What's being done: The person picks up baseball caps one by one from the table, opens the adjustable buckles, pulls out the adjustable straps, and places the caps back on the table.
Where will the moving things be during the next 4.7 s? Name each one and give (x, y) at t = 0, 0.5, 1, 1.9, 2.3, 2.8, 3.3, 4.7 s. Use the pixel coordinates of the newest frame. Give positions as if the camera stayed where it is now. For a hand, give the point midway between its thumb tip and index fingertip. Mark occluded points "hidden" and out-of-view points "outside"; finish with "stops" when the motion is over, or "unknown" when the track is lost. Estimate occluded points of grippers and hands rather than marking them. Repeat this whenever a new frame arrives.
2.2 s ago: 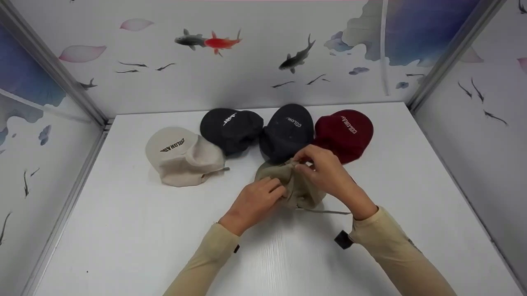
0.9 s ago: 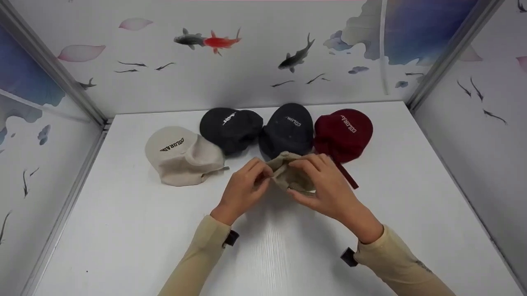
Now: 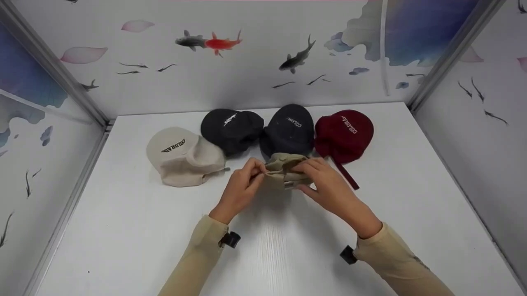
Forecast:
khaki baseball cap: (287, 171) (284, 171) (282, 169) (277, 169) stops
left hand: (269, 173) (269, 172) (271, 169) (279, 179) (282, 184) stops
right hand: (299, 180) (298, 182) (299, 182) (298, 180) (297, 181) (296, 182) (293, 184) (290, 187)

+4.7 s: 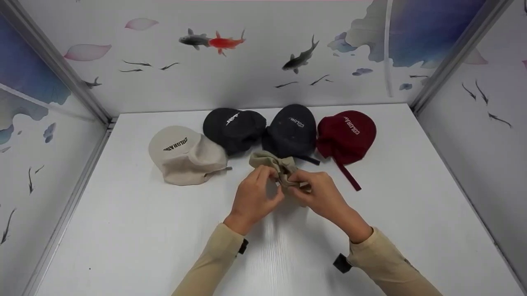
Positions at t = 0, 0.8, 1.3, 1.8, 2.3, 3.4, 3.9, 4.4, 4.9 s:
right hand: (292, 187) (292, 187) (292, 187) (293, 186) (292, 184) (300, 183) (301, 179) stops

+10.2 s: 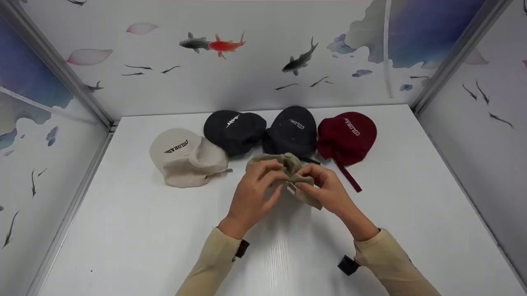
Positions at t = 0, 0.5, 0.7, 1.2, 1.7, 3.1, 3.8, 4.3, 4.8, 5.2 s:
khaki baseball cap: (283, 173) (282, 172) (282, 170) (282, 170) (283, 171) (282, 173) (283, 174) (285, 174) (287, 177) (289, 182)
left hand: (288, 181) (290, 178) (289, 175) (287, 174) (284, 173) (289, 179) (270, 166) (273, 166) (279, 171) (281, 175)

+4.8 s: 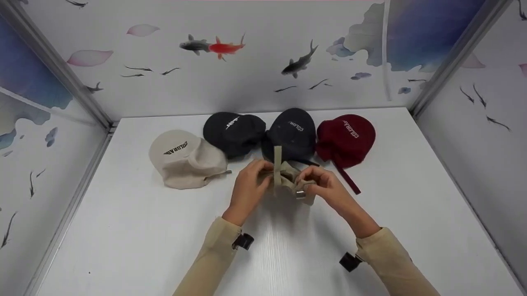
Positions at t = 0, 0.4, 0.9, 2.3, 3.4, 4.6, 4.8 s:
khaki baseball cap: (287, 179) (288, 183) (287, 189) (321, 194) (401, 177) (388, 158) (388, 158)
left hand: (279, 173) (281, 177) (285, 184) (286, 189) (282, 187) (286, 159) (287, 154)
right hand: (306, 184) (301, 177) (293, 183) (333, 170) (419, 153) (393, 158) (394, 158)

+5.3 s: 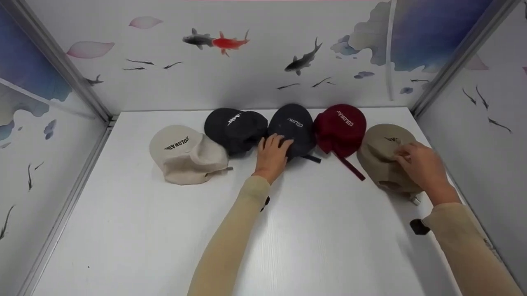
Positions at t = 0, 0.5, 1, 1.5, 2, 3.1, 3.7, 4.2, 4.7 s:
navy baseball cap: (291, 132) (292, 143) (292, 149) (291, 155) (292, 165) (290, 178) stops
left hand: (293, 150) (290, 151) (290, 146) (290, 143) (292, 144) (296, 154) (298, 167) (295, 175) (292, 169)
right hand: (398, 157) (394, 156) (374, 157) (352, 159) (322, 165) (310, 168) (310, 168) (308, 168) (307, 174)

